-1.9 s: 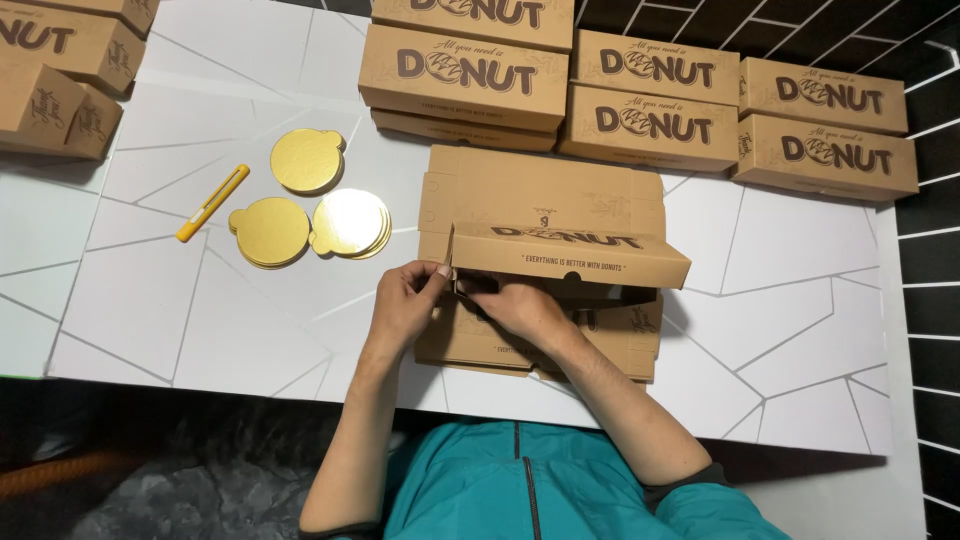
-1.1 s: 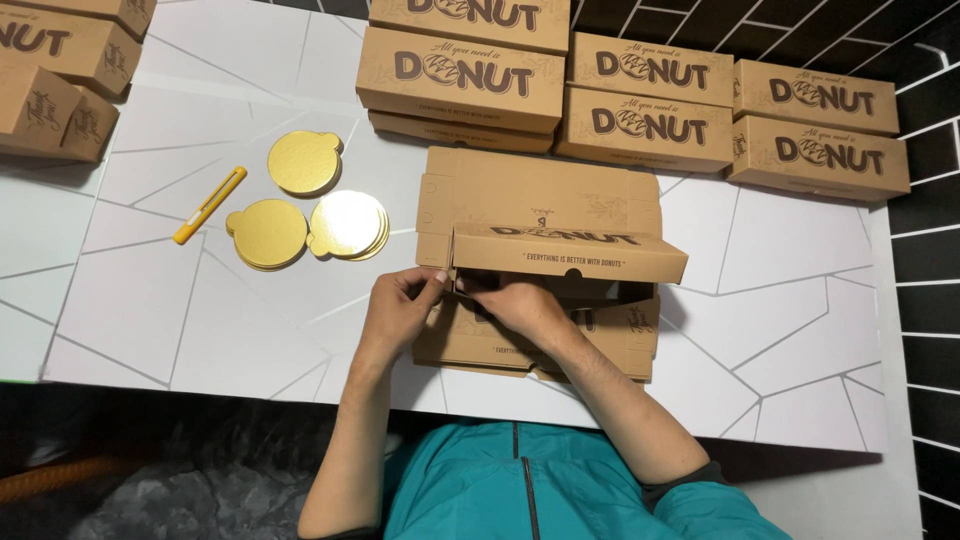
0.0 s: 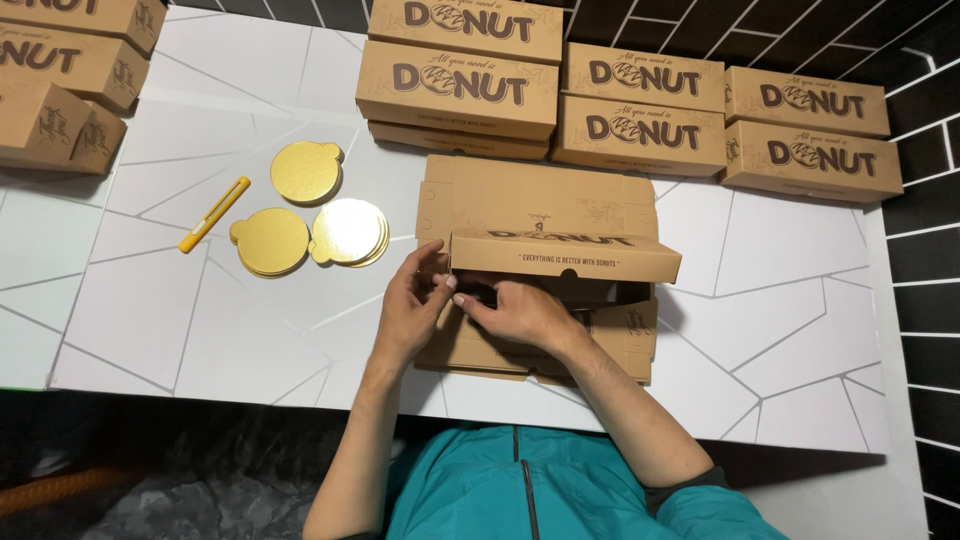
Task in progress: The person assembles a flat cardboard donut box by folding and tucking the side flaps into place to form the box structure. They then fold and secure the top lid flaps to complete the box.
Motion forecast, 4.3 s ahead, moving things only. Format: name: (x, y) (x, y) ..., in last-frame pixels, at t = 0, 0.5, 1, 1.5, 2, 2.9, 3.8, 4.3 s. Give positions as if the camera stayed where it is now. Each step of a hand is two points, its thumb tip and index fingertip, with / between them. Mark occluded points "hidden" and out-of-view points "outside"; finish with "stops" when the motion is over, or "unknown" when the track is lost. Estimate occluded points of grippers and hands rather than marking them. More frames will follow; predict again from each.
left hand: (453, 281)/(440, 245) (459, 286)/(433, 231) (454, 279)/(449, 208) (446, 260)/(452, 214) (443, 247)/(453, 210) (454, 317)/(466, 226) (444, 297)/(462, 239) (441, 314)/(464, 251)
right hand: (453, 299)/(493, 321) (471, 284)/(474, 254) (510, 284)/(514, 284) (656, 284)/(712, 246) (666, 282)/(674, 246) (670, 318)/(662, 243) (636, 307)/(648, 250) (633, 309)/(645, 253)

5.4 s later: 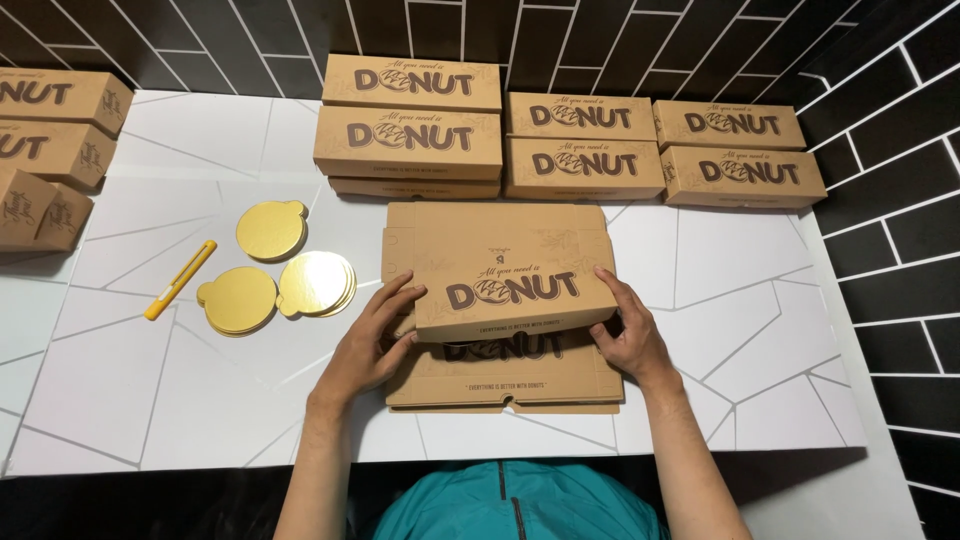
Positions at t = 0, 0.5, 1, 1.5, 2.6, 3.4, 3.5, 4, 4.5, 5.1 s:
left hand: (414, 335)/(424, 288) (418, 337)/(428, 294) (409, 329)/(421, 280) (411, 340)/(425, 286) (398, 335)/(426, 278) (414, 335)/(428, 279) (415, 336)/(425, 276) (416, 335)/(430, 293) (440, 346)/(430, 302) (447, 331)/(443, 284)
right hand: (590, 322)/(598, 267) (581, 321)/(598, 266) (586, 319)/(598, 269) (582, 318)/(596, 269) (589, 317)/(594, 270) (582, 316)/(599, 267) (581, 317)/(599, 266) (606, 305)/(606, 262) (614, 306)/(607, 276) (610, 319)/(607, 290)

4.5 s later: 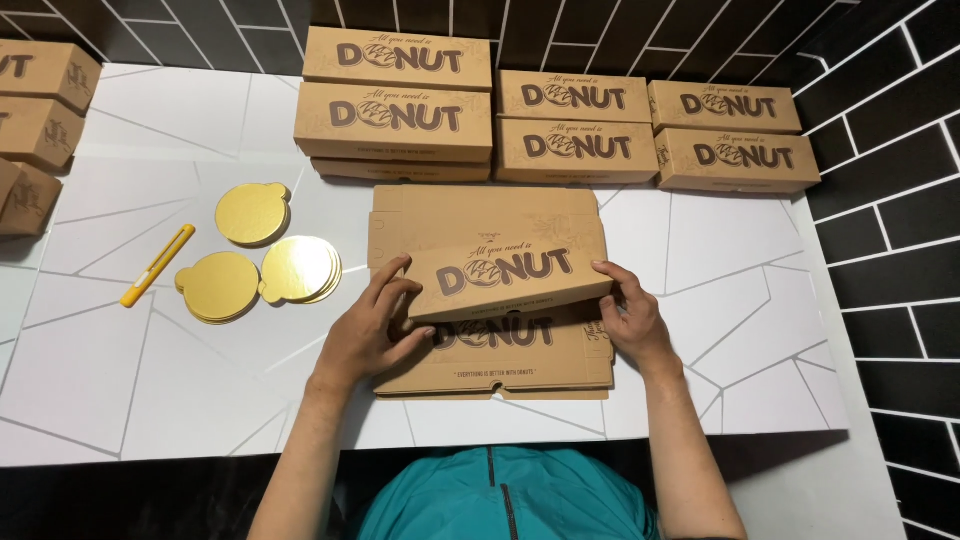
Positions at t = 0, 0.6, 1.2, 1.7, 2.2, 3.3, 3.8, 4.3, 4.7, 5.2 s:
folded cardboard donut box: (506, 282) (503, 280) (500, 280) (500, 277) (493, 280) (531, 205) (592, 82) (579, 84) (581, 76) (579, 74)
left hand: (428, 334)/(418, 290) (435, 319)/(431, 271) (449, 320)/(434, 269) (462, 308)/(446, 262) (500, 315)/(518, 264) (439, 271)/(409, 224) (440, 276)/(425, 245) (448, 269)/(432, 238) (459, 261)/(440, 229) (445, 267)/(441, 228)
right hand: (605, 293)/(599, 263) (601, 307)/(598, 278) (585, 310)/(588, 280) (578, 292)/(587, 267) (521, 301)/(519, 248) (606, 263)/(625, 204) (641, 130)/(673, 77) (627, 121)/(650, 68) (631, 112)/(653, 65) (630, 118)/(669, 67)

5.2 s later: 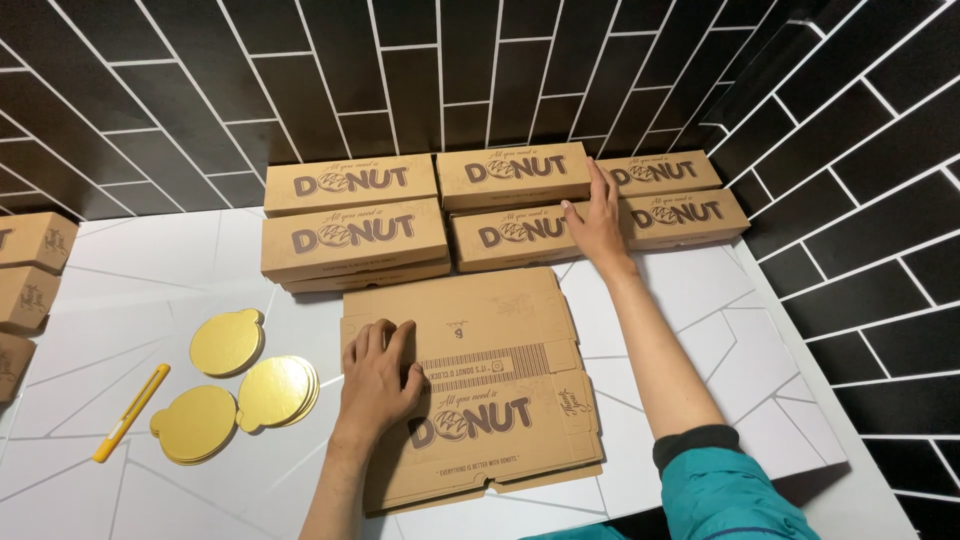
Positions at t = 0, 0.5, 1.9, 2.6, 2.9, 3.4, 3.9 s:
flat cardboard donut box blank: (468, 378) (467, 381) (474, 388) (485, 394) (477, 391) (477, 383) (479, 394)
left hand: (418, 366)/(410, 328) (408, 376)/(395, 364) (366, 476)/(368, 461) (377, 325)/(372, 298) (383, 321)/(382, 293) (404, 317)/(408, 281) (412, 325)/(418, 314)
right hand: (565, 204)/(588, 159) (514, 495)/(492, 398) (615, 428)/(602, 411) (520, 293)/(520, 281) (513, 299)/(509, 282) (509, 288)/(507, 271) (509, 308)/(494, 292)

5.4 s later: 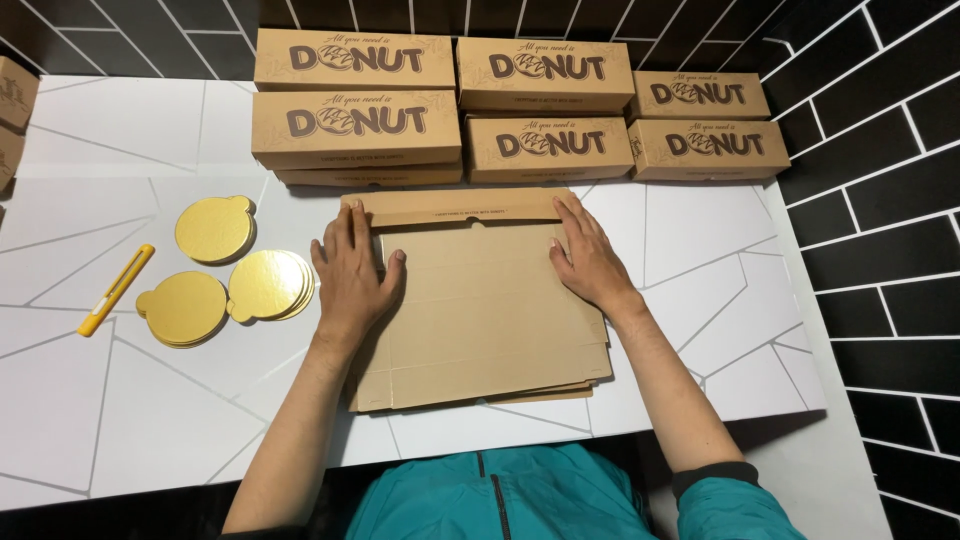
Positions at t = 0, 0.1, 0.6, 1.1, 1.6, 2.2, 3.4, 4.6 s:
flat cardboard donut box blank: (477, 305) (477, 302) (473, 301) (485, 320) (485, 339) (478, 294) (477, 295) (484, 288)
left hand: (400, 253)/(358, 205) (401, 253)/(355, 200) (394, 262)/(396, 206) (392, 262)/(396, 260) (398, 304)/(416, 288) (404, 239)/(403, 233) (475, 280)/(452, 239) (420, 336)/(382, 236)
right hand: (554, 245)/(556, 200) (555, 245)/(563, 192) (547, 236)/(546, 206) (584, 248)/(562, 231) (585, 294)/(562, 272) (575, 237)/(555, 224) (481, 297)/(460, 245) (576, 308)/(571, 229)

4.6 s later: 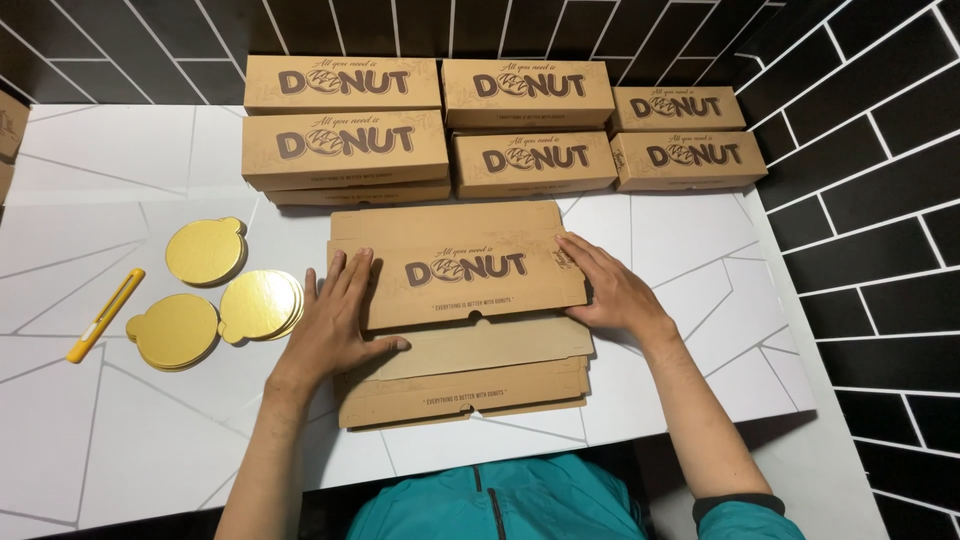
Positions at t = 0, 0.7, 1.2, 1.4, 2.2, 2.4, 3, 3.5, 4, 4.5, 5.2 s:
flat cardboard donut box blank: (473, 300) (462, 290) (459, 298) (461, 293) (462, 323) (462, 330) (463, 335) (458, 334) (458, 333) (462, 334) (460, 315)
left hand: (411, 350)/(370, 252) (365, 258)/(341, 226) (351, 259)/(348, 246) (373, 288)/(351, 228) (359, 288)/(379, 285) (356, 297)/(380, 293) (405, 332)/(395, 311) (458, 335)/(456, 285) (394, 330)/(382, 284) (336, 344)/(341, 284) (324, 319)/(351, 279)
right hand: (565, 317)/(556, 240) (562, 232)/(568, 248) (543, 281)/(541, 225) (549, 269)/(550, 219) (549, 291)/(545, 276) (552, 306)/(544, 285) (529, 311)/(526, 276) (468, 335)/(460, 286) (513, 318)/(513, 273) (596, 300)/(576, 265) (571, 274)/(561, 261)

